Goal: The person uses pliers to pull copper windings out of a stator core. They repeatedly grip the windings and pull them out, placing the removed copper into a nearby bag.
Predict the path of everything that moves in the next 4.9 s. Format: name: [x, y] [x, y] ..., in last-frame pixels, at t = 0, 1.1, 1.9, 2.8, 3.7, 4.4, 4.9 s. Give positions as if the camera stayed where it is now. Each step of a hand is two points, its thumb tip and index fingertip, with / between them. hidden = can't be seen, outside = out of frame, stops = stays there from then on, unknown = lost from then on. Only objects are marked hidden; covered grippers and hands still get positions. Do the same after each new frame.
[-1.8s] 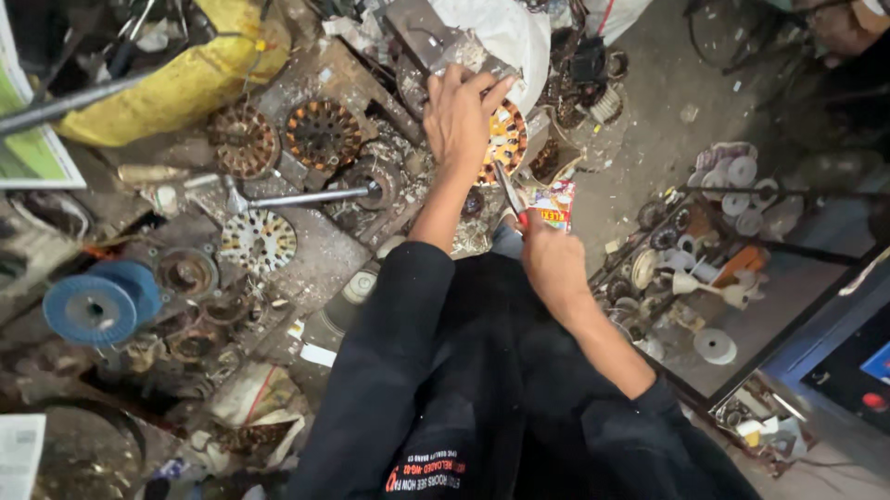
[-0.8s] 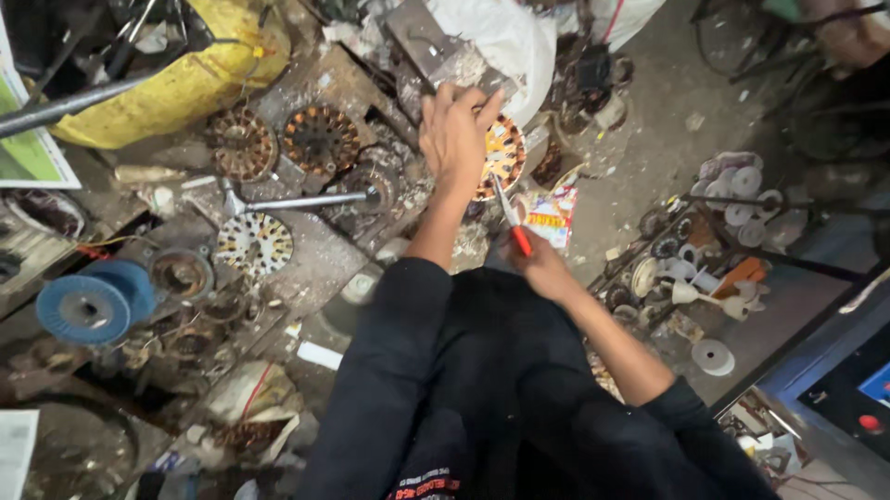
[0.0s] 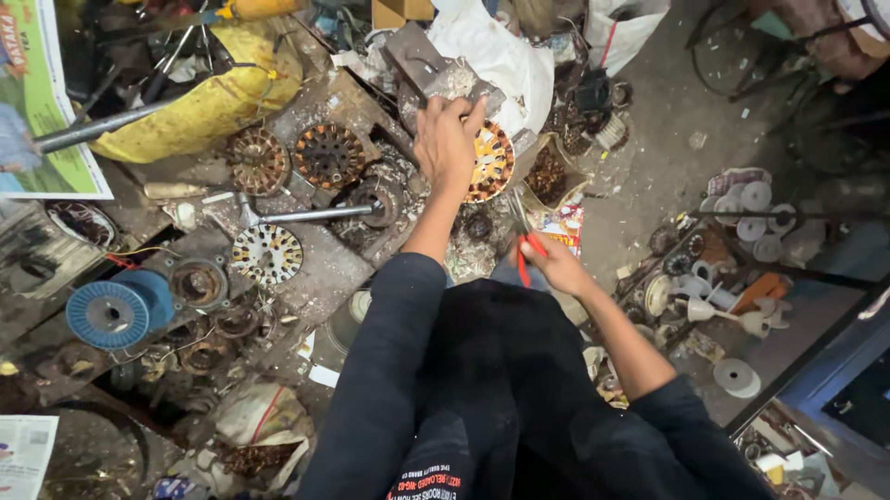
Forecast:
red-handled long-nose pliers: [526, 236] [494, 209] [486, 211] [515, 176] [584, 278] [534, 193] [511, 190]
yellow stator core with copper windings: [481, 160] [450, 160] [426, 173] [468, 153] [443, 161] [463, 147] [459, 159]
left hand: [484, 104]/[472, 110] [453, 120]/[436, 114] [413, 130]/[404, 130] [461, 105]/[449, 108] [435, 108]/[426, 113] [457, 98]/[447, 102] [457, 109]/[446, 114]
right hand: [519, 244]/[512, 243] [489, 220]/[490, 228] [485, 219]/[483, 230] [545, 186]/[536, 180] [571, 278]/[572, 274] [546, 204]/[546, 196] [538, 207]/[534, 190]

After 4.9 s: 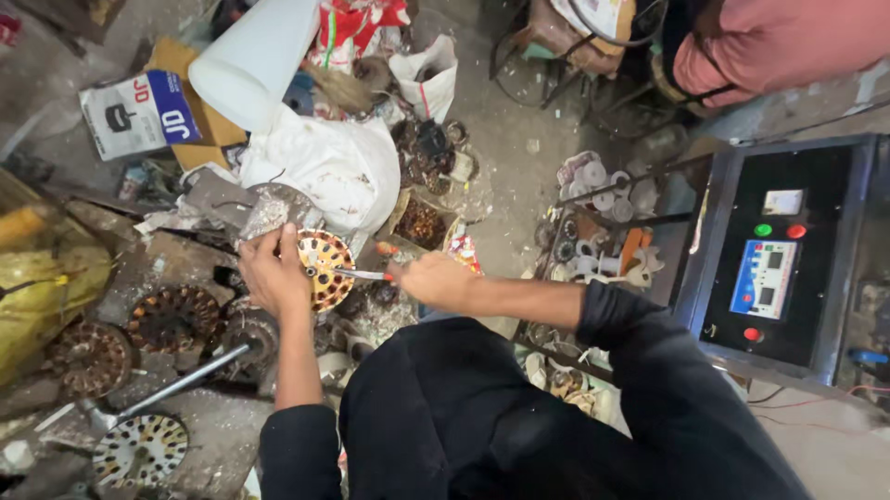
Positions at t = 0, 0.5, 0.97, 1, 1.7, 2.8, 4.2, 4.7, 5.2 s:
red-handled long-nose pliers: [381, 276] [386, 283] [396, 267] [396, 268] [389, 265] [384, 261] [423, 279] [395, 265] [388, 265]
yellow stator core with copper windings: [318, 269] [324, 272] [326, 256] [325, 256] [319, 255] [327, 258] [317, 255] [329, 255] [332, 255]
left hand: [294, 228]/[288, 234] [298, 229]/[289, 232] [301, 219]/[294, 221] [301, 218]/[294, 220] [290, 213]/[285, 216] [297, 218]/[297, 224] [302, 224]/[281, 232] [309, 219]/[303, 217] [312, 220]/[304, 218]
right hand: [412, 281]/[402, 268] [405, 291]/[396, 277] [400, 281]/[405, 281] [399, 281]/[405, 283] [393, 277]/[386, 260] [410, 260]/[403, 255] [427, 287]/[426, 283] [413, 267]/[408, 259] [415, 275]/[404, 263]

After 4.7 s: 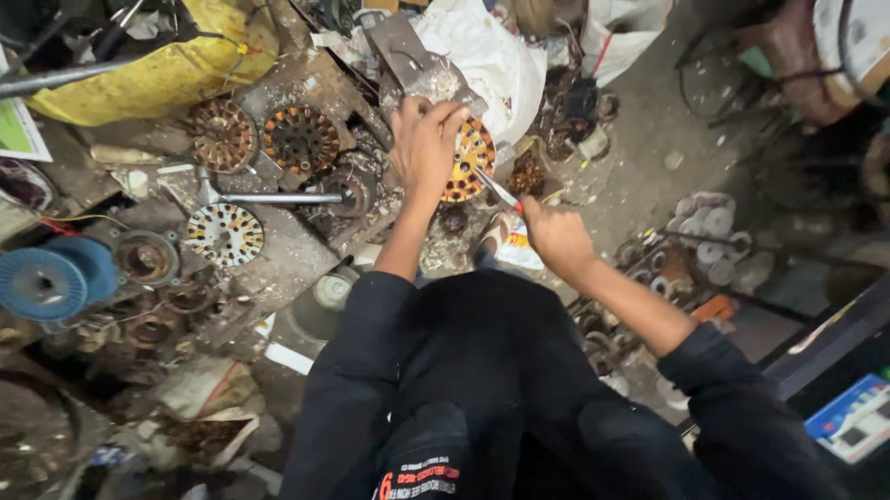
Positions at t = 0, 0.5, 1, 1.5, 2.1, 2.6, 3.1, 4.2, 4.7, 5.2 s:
red-handled long-nose pliers: [512, 201] [502, 198] [498, 200] [510, 224] [490, 221] [492, 203] [493, 202] [561, 234] [511, 208] [499, 202]
left hand: [466, 114]/[459, 109] [467, 117]/[459, 111] [461, 112]/[451, 107] [462, 108]/[452, 103] [455, 112]/[442, 104] [454, 113]/[442, 108] [453, 109]/[441, 103] [446, 117]/[431, 114] [469, 111]/[459, 106] [475, 109]/[463, 99]
right hand: [528, 212]/[527, 202] [522, 221]/[518, 204] [506, 219]/[510, 177] [518, 235]/[506, 237] [502, 224]/[481, 225] [511, 235]/[502, 193] [507, 225]/[505, 195] [556, 230]/[548, 230] [526, 231]/[529, 222] [512, 225]/[516, 207]

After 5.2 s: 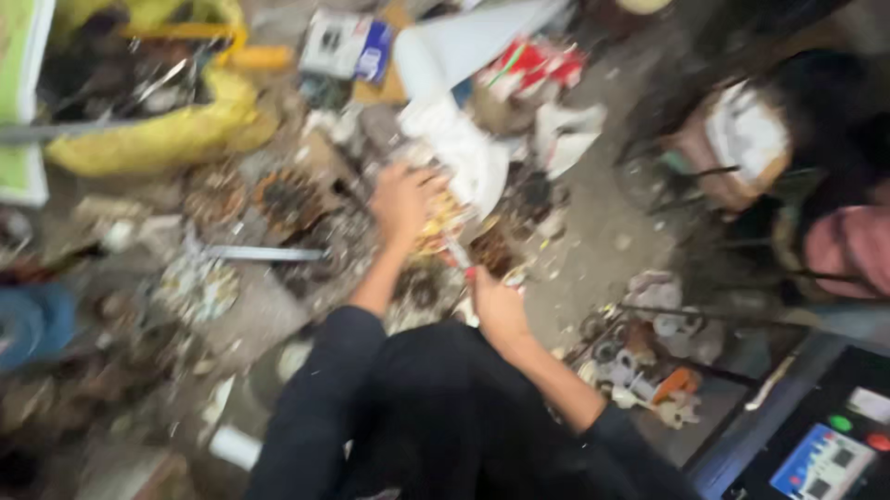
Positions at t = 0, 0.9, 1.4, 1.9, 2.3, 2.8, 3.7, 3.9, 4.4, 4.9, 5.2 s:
red-handled long-nose pliers: [464, 264] [454, 267] [453, 274] [458, 270] [470, 286] [444, 270] [463, 262] [467, 249] [468, 251] [465, 268] [479, 290]
right hand: [477, 285]/[480, 269] [455, 280]/[460, 272] [457, 289]/[461, 279] [458, 274]/[462, 265] [471, 295]/[456, 295] [442, 282]/[425, 277] [470, 287]/[465, 251] [473, 268]/[468, 261] [489, 269]/[480, 254] [481, 277]/[478, 257] [462, 274]/[462, 265]

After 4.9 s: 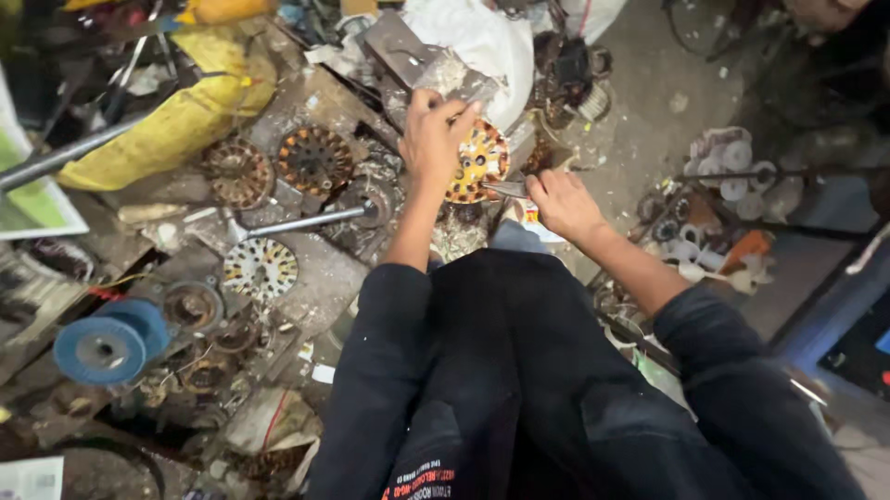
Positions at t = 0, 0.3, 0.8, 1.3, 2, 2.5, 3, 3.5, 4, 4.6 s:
red-handled long-nose pliers: [517, 192] [534, 210] [557, 234] [568, 211] [584, 176] [550, 145] [532, 115] [509, 136] [559, 177] [571, 186]
yellow stator core with copper windings: [473, 160] [462, 157] [443, 168] [412, 185] [426, 165] [460, 144] [479, 141] [465, 140] [458, 141] [462, 125]
left hand: [478, 106]/[465, 106] [465, 109]/[447, 104] [438, 120]/[423, 122] [402, 135]/[391, 138] [424, 111]/[410, 112] [466, 83]/[440, 83] [485, 72]/[454, 61] [447, 111]/[422, 100] [441, 108]/[419, 105] [439, 98]/[417, 99]
right hand: [537, 198]/[530, 176] [514, 198]/[512, 188] [561, 240]/[562, 226] [580, 235]/[575, 225] [575, 171]/[569, 176] [524, 172]/[544, 153] [503, 136]/[523, 106] [497, 142]/[506, 115] [557, 184]/[555, 183] [570, 195]/[566, 189]

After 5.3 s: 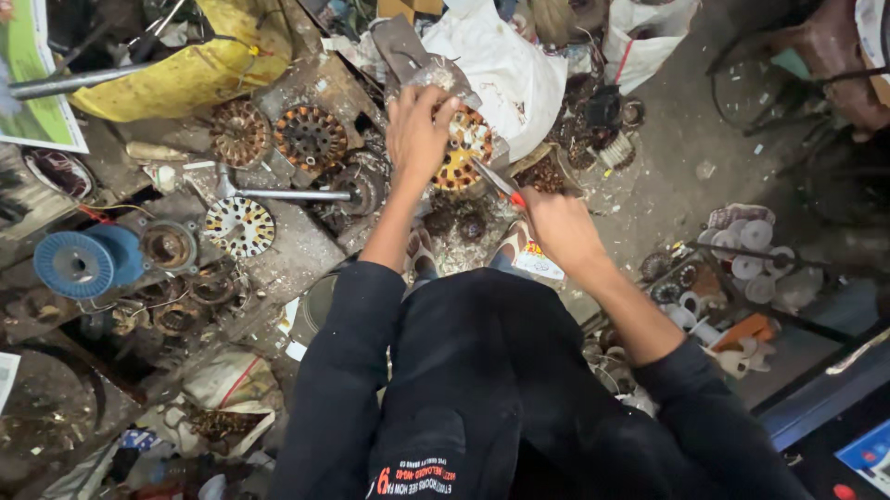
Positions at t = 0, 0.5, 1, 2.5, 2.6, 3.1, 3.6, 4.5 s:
red-handled long-nose pliers: [510, 193] [497, 199] [492, 205] [532, 225] [525, 225] [476, 211] [484, 201] [548, 244]
left hand: [457, 105]/[449, 103] [437, 115]/[436, 100] [442, 116]/[434, 113] [440, 112]/[440, 102] [445, 108]/[443, 101] [445, 110]/[442, 103] [444, 111]/[446, 105] [433, 116]/[428, 108]
right hand: [523, 211]/[529, 204] [510, 219]/[523, 216] [499, 231]/[506, 201] [531, 233]/[521, 235] [521, 229]/[511, 237] [479, 227]/[461, 220] [477, 217]/[482, 221] [550, 259]/[552, 241]

